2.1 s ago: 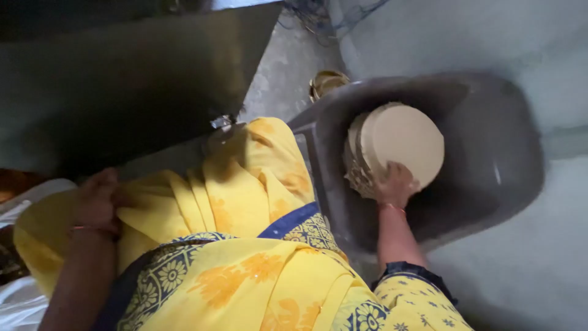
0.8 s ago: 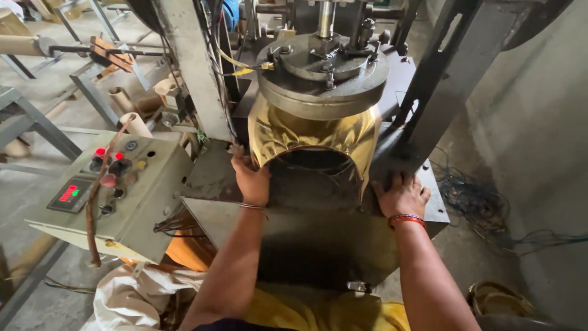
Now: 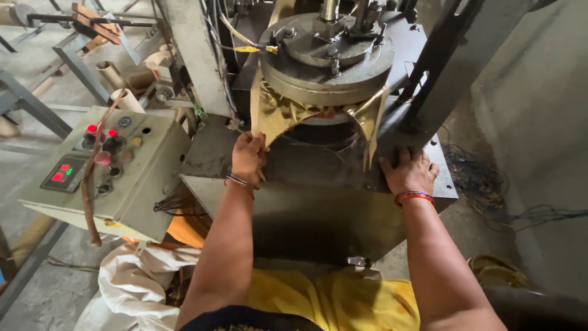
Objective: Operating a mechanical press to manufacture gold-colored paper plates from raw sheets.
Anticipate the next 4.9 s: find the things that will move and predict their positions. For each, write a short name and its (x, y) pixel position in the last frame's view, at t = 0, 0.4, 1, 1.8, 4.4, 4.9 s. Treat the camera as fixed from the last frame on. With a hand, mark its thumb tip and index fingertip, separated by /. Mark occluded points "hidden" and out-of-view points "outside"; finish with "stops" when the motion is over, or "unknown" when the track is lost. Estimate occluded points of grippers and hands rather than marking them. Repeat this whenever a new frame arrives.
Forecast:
gold foil paper sheet piece: (308, 114) (279, 115) (287, 130) (351, 106) (184, 299) (174, 286)
left hand: (260, 132)/(260, 136) (264, 126)/(265, 127) (282, 144)/(285, 150) (360, 130)/(357, 134) outside (191, 293)/(178, 289)

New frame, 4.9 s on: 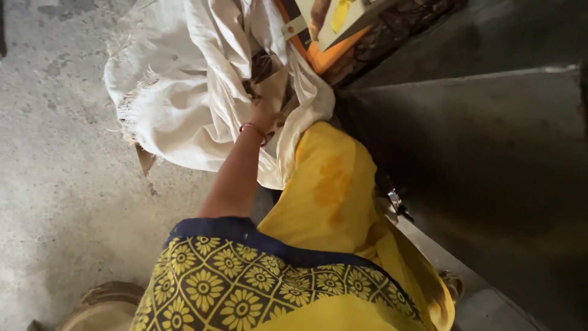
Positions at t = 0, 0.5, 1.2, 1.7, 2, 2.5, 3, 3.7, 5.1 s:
gold paper plate with beige underside: hidden hidden (553, 208) outside outside outside outside hidden hidden
left hand: (284, 111)/(272, 93) (294, 104)/(294, 93) (412, 172)/(431, 163) (423, 187)/(421, 190) (409, 163)/(412, 160) (398, 160)/(402, 161) outside (578, 105)/outside (585, 87)/(577, 67)

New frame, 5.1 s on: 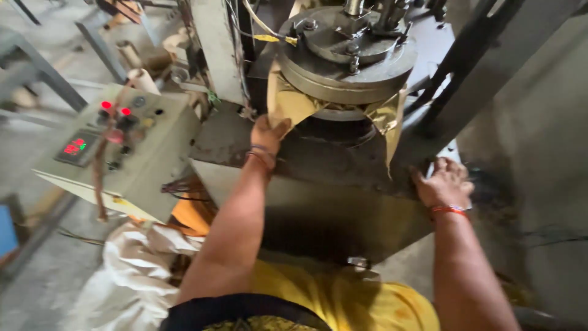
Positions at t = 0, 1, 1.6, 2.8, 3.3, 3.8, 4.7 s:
gold foil paper sheet piece: (296, 104) (305, 109) (381, 108) (179, 271) (185, 251) (175, 253) hidden
left hand: (288, 121)/(281, 116) (305, 124)/(304, 123) (386, 130)/(386, 129) (191, 279)/(187, 276) (208, 268)/(190, 268) (213, 246)/(214, 250) (230, 236)/(229, 231)

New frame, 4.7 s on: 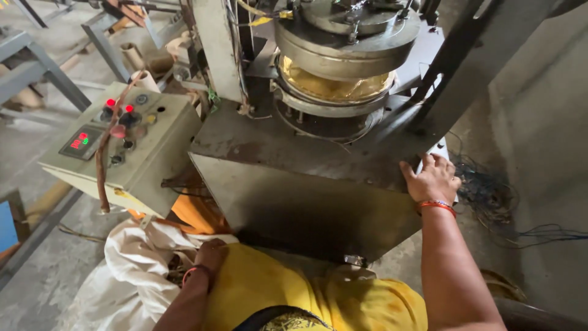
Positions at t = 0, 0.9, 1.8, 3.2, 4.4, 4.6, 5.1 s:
gold paper plate with beige underside: (333, 85) (321, 145) (178, 141) (170, 135) stops
gold foil paper sheet piece: hidden (330, 82) (330, 82) (325, 93) (327, 99) (329, 101) (293, 109)
left hand: (231, 245)/(229, 240) (270, 197)/(289, 189) (148, 173)/(158, 161) (262, 118)/(263, 115) (267, 122)/(267, 126) (268, 123)/(267, 126) (272, 124)/(270, 125)

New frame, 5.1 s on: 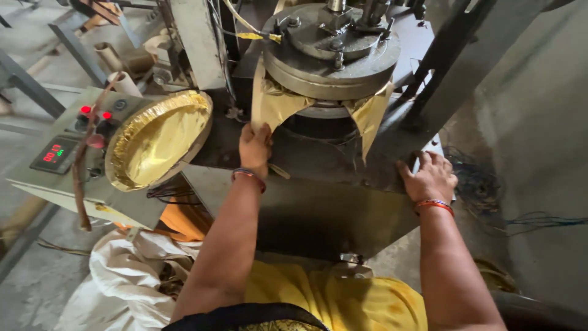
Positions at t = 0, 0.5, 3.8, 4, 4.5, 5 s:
gold paper plate with beige underside: hidden hidden hidden hidden (312, 95) (320, 85)
gold foil paper sheet piece: (285, 106) (272, 106) (162, 256) (162, 256) hidden hidden
left hand: (265, 122)/(262, 123) (270, 117)/(270, 122) (202, 262)/(206, 255) (214, 253)/(214, 241) (281, 179)/(282, 165) (338, 110)/(327, 92)
right hand: (396, 163)/(418, 151) (396, 163)/(417, 151) (401, 151)/(413, 150) (402, 157)/(418, 148) (395, 165)/(415, 155) (394, 168)/(413, 157)

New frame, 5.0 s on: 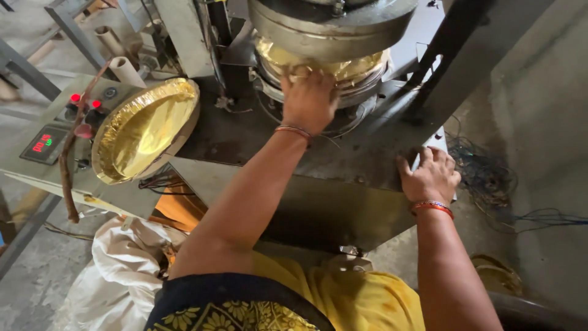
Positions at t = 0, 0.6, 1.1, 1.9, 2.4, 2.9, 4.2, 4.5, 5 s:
gold paper plate with beige underside: (322, 66) (190, 266) (115, 99) (130, 132) stops
gold foil paper sheet piece: hidden (319, 74) (319, 74) (319, 74) (314, 79) (315, 85) (312, 93) (311, 95) (270, 97)
left hand: (340, 94)/(329, 74) (83, 251)/(88, 247) (89, 121)/(81, 122) (225, 142)/(215, 124) (250, 109)/(252, 112) (249, 114)/(248, 118) (248, 113)/(247, 117) (248, 113)/(247, 116) (258, 111)/(259, 115)

